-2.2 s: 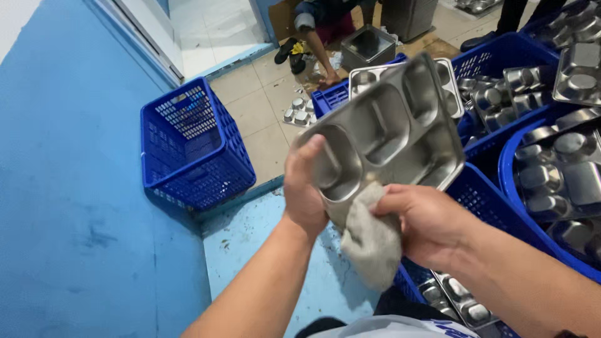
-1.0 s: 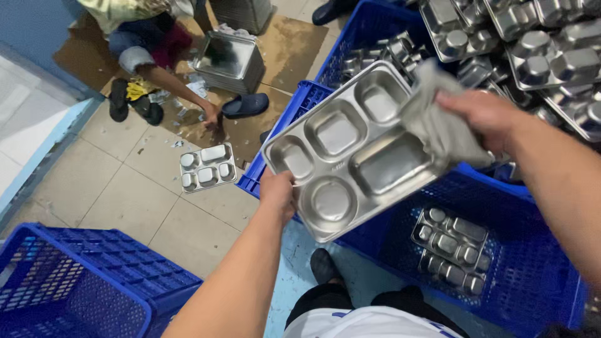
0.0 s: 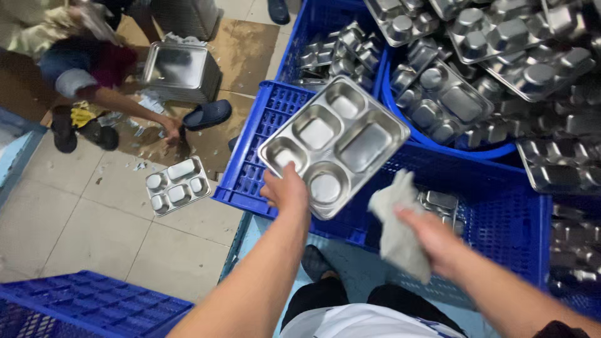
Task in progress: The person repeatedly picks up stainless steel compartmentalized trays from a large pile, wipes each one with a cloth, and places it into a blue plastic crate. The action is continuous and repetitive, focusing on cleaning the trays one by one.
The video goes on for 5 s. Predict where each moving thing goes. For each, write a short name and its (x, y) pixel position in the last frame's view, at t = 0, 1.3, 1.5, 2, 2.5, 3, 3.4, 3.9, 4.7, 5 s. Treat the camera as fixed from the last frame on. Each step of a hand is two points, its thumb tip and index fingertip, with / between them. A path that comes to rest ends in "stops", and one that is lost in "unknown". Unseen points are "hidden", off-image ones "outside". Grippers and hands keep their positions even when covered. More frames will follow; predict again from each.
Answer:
grey wiping cloth: (400, 225) outside outside outside outside outside outside outside hidden hidden
left hand: (293, 165)/(266, 167) outside outside outside outside outside outside outside unknown
right hand: (396, 210)/(386, 220) outside outside outside outside outside outside outside unknown

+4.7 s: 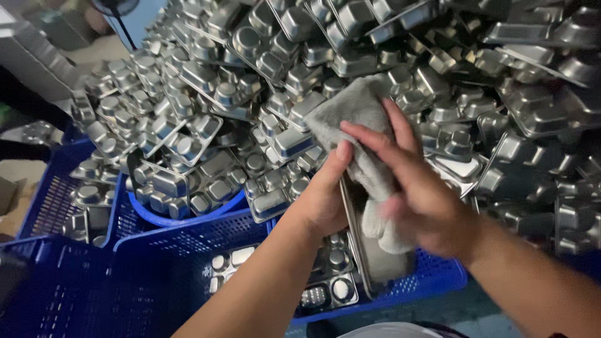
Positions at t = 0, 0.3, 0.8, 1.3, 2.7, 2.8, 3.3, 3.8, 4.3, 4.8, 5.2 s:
grey wiping cloth: (362, 150) (366, 163) (418, 168) (424, 175) (461, 113) (434, 139) (357, 213) (222, 205) (119, 239) (57, 278) (122, 237)
steel compartment tray: (371, 211) (349, 195) (352, 180) (336, 172) (417, 161) (381, 158) (270, 169) (162, 228) (79, 258) (40, 257) (39, 259)
left hand: (349, 152)/(392, 146) (314, 127)/(359, 120) (294, 141)/(327, 110) (286, 149)/(321, 125) (388, 267)/(428, 161) (368, 271)/(415, 166) (211, 218)/(230, 194) (137, 280)/(154, 247) (44, 293)/(67, 269) outside/(0, 288) outside
right hand: (390, 187)/(363, 124) (352, 203)/(372, 122) (401, 204)/(388, 142) (437, 167)/(420, 160) (473, 100)/(407, 115) (437, 113)/(387, 126) (338, 165)/(338, 170) (223, 235)/(232, 201) (120, 265)/(131, 253) (42, 251)/(41, 261) (111, 223)/(117, 225)

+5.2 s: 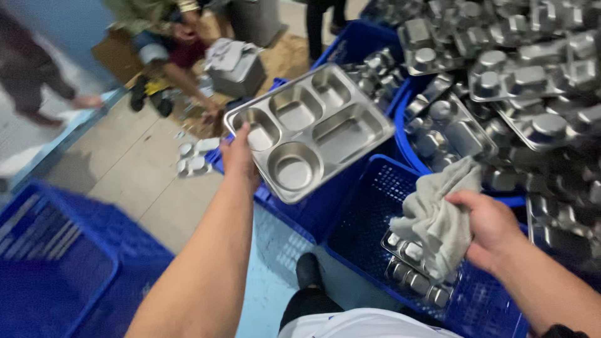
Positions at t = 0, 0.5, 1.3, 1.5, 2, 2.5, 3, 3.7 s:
grey wiping cloth: (439, 216) (410, 193) outside outside outside outside outside outside
steel compartment tray: (308, 130) (294, 111) (294, 111) (294, 111) hidden hidden hidden hidden
steel compartment tray: hidden hidden (524, 324) (524, 324) (524, 324) (524, 324) (559, 264) outside
left hand: (250, 128)/(239, 128) (386, 164)/(380, 132) outside outside outside (509, 299)/(514, 300) (556, 261)/(553, 257) outside
right hand: (449, 194)/(431, 187) (443, 193)/(416, 178) outside outside outside outside outside outside

